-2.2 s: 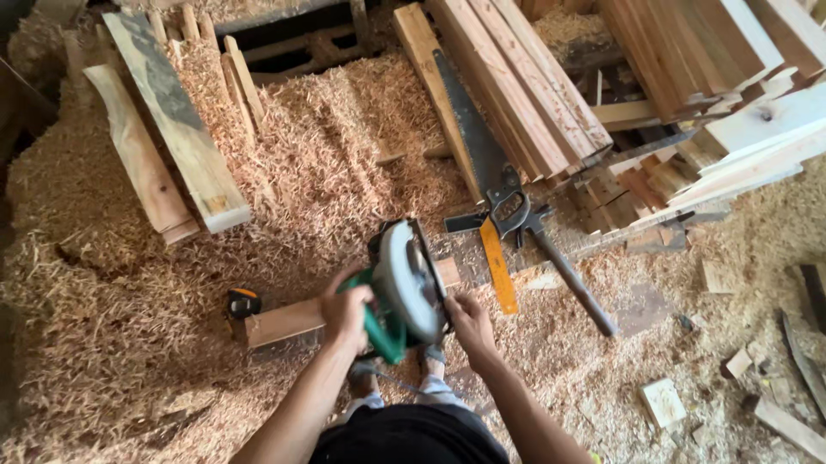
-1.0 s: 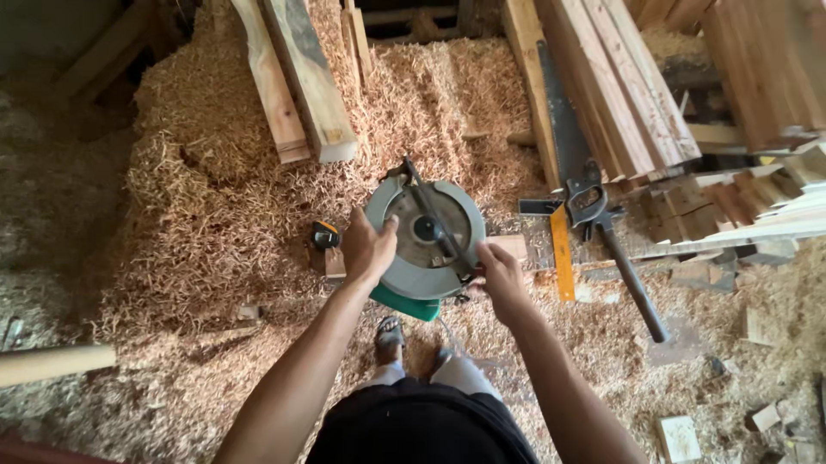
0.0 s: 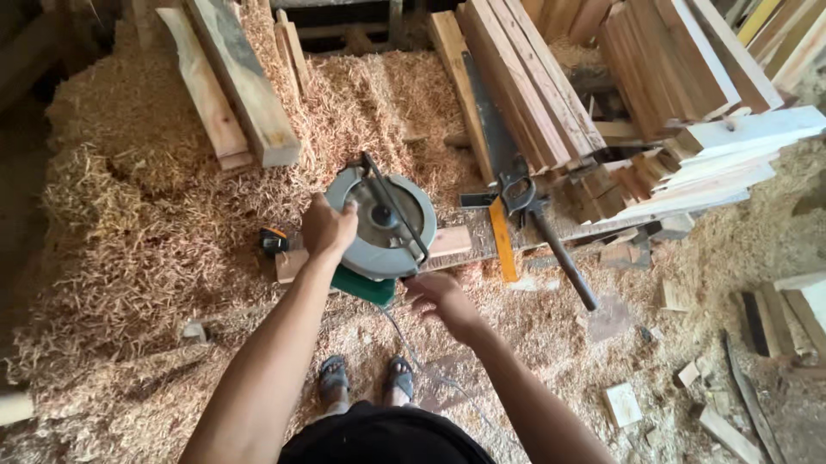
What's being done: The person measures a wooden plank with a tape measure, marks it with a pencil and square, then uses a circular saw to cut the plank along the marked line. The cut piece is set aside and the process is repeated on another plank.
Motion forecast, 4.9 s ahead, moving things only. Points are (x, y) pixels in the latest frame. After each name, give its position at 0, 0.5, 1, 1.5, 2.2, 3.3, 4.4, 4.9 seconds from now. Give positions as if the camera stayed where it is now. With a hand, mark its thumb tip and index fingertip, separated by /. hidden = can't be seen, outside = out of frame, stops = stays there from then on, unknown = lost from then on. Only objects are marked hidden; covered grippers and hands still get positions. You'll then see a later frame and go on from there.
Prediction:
green and gray circular saw: (379, 223) (375, 229) (373, 235) (369, 238) (352, 244) (353, 236) (341, 253) (342, 251)
orange try square with black handle: (501, 233) (501, 233) (501, 233) (501, 233) (501, 233) (501, 233) (497, 226) (488, 219)
left hand: (353, 198)/(324, 198) (347, 207)/(319, 203) (345, 212)/(310, 205) (351, 217)/(309, 204) (320, 220)/(280, 231) (324, 215)/(291, 219) (321, 219)/(289, 215) (321, 220)/(284, 214)
right hand: (420, 282)/(412, 288) (416, 280)/(406, 298) (408, 292)/(414, 298) (410, 278)/(411, 270) (396, 282)/(403, 279) (421, 252)/(425, 252) (473, 254)/(482, 250) (501, 229)/(490, 214)

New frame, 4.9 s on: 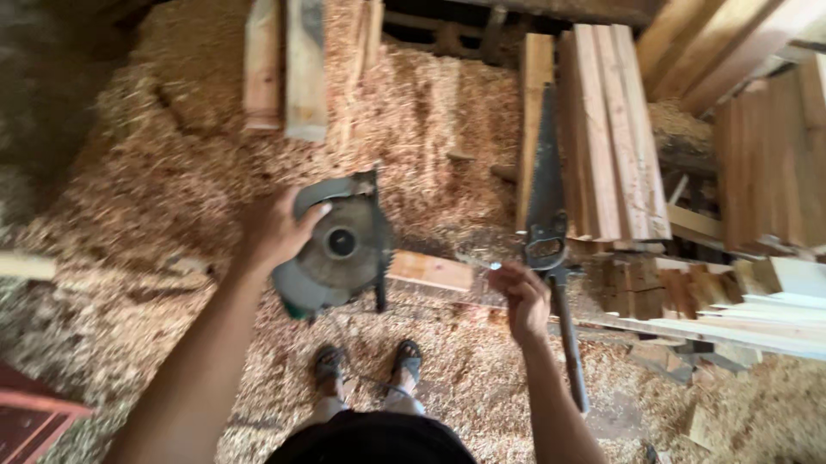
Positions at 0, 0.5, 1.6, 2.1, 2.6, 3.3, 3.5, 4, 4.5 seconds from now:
orange try square with black handle: (498, 269) (465, 240) (465, 255) (465, 250) (468, 254) (471, 252) stops
left hand: (324, 208)/(297, 189) (335, 203)/(311, 188) (328, 215)/(298, 191) (332, 220)/(298, 199) stops
right hand: (512, 285)/(505, 265) (469, 231)/(463, 244) (422, 265)/(415, 253) (419, 262)/(413, 253) (421, 269)/(415, 251) (420, 271)/(417, 254) (418, 270)/(415, 254) (418, 268)/(413, 254) (448, 244)/(451, 227)

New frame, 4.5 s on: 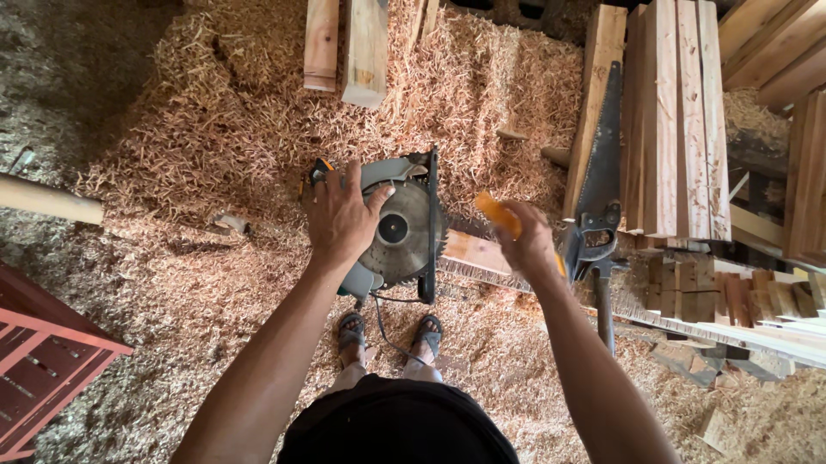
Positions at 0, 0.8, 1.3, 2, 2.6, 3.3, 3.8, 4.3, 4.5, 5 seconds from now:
green and gray circular saw: (390, 229) (387, 224) (393, 218) (393, 217) (397, 220) (375, 250) (383, 234) (386, 239) (387, 240) (381, 254)
orange try square with black handle: (527, 237) (524, 243) (520, 260) (520, 260) (520, 260) (518, 252) (535, 260) (515, 253) (514, 263) (509, 259)
left hand: (390, 190)/(353, 161) (391, 183)/(354, 153) (394, 178)/(360, 152) (395, 177)/(359, 151) (396, 179)/(363, 157) (378, 213)/(338, 181) (383, 197)/(346, 168) (386, 202)/(348, 167) (385, 205)/(351, 175) (385, 220)/(347, 189)
right hand: (496, 225)/(500, 207) (493, 205)/(495, 204) (437, 275)/(436, 259) (430, 276)/(447, 255) (433, 284)/(441, 282) (507, 276)/(523, 245) (521, 278)/(542, 261) (515, 263)/(507, 240) (508, 272)/(501, 252) (504, 269)/(497, 250)

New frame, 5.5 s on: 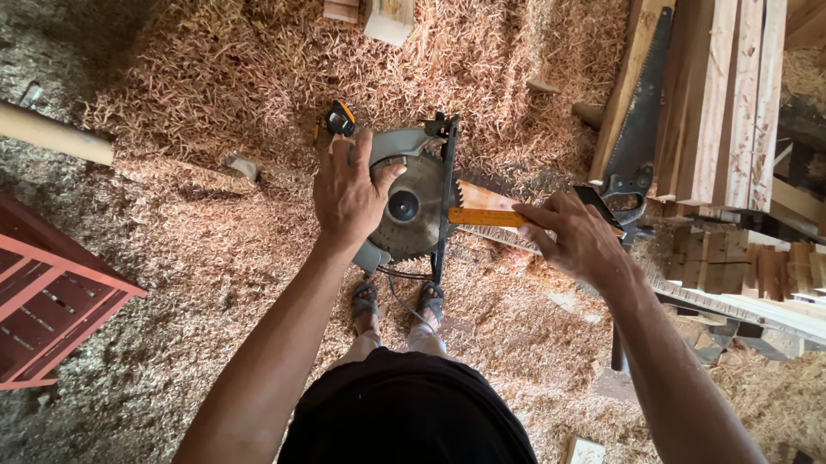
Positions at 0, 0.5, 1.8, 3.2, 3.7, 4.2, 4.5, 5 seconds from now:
green and gray circular saw: (399, 204) (400, 207) (402, 179) (432, 169) (431, 173) (421, 180) (411, 176) (398, 192)
orange try square with black handle: (537, 220) (538, 219) (563, 208) (552, 223) stops
left hand: (404, 168)/(367, 131) (405, 168)/(365, 133) (405, 137)/(371, 106) (435, 122)/(398, 95) (435, 126)/(399, 98) (423, 135)/(393, 103) (419, 131)/(388, 97) (406, 151)/(376, 111)
right hand: (529, 230)/(520, 215) (527, 228)/(521, 212) (557, 206)/(572, 190) (405, 245)/(387, 249) (402, 245)/(415, 253) (452, 243)/(457, 241) (430, 241)/(444, 228) (535, 226)/(549, 222)

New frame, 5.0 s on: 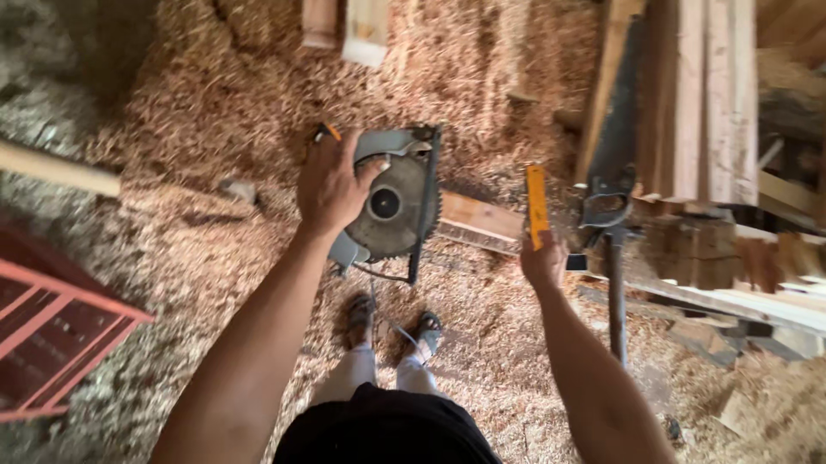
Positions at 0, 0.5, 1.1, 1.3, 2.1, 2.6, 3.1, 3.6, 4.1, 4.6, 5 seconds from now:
orange try square with black handle: (538, 228) (537, 228) (561, 224) (535, 207) (518, 247) (516, 249) (519, 246) stops
left hand: (387, 164)/(357, 127) (393, 163)/(360, 123) (393, 154)/(364, 123) (394, 154)/(364, 121) (393, 179)/(358, 143) stops
right hand: (525, 231)/(540, 227) (517, 232)/(550, 224) (548, 215)/(550, 207) (541, 219)/(539, 192) (487, 250)/(484, 234) (486, 251)/(481, 236) (489, 248)/(483, 234) (499, 245)/(491, 233) (489, 248)/(484, 238) stops

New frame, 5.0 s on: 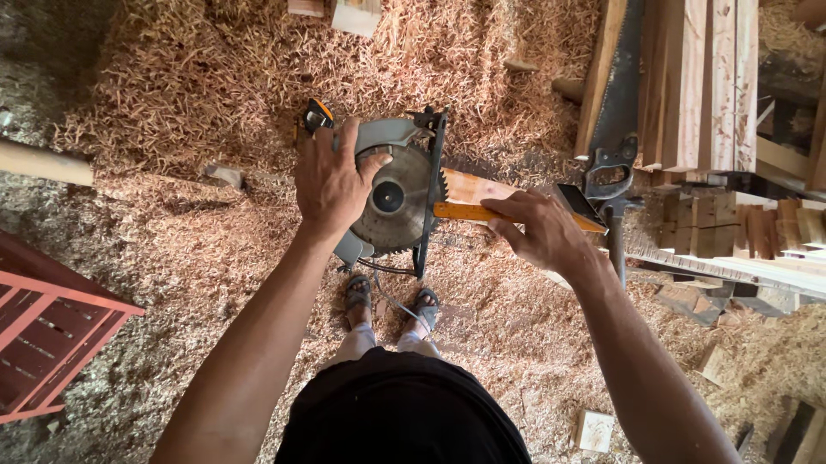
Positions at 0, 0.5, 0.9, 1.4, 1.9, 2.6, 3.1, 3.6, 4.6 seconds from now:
green and gray circular saw: (385, 196) (385, 197) (385, 196) (391, 183) (394, 180) (387, 191) stops
orange try square with black handle: (527, 215) (526, 217) (516, 207) (430, 227) (435, 222) (524, 213) stops
left hand: (390, 159)/(353, 119) (391, 160)/(352, 119) (390, 157)/(354, 117) (397, 141)/(360, 102) (397, 138)/(363, 99) (392, 152)/(357, 111) stops
right hand: (494, 221)/(486, 209) (493, 222)/(486, 208) (488, 216)/(497, 202) (427, 242)/(437, 239) (436, 241)/(440, 239) (490, 215)/(486, 202) stops

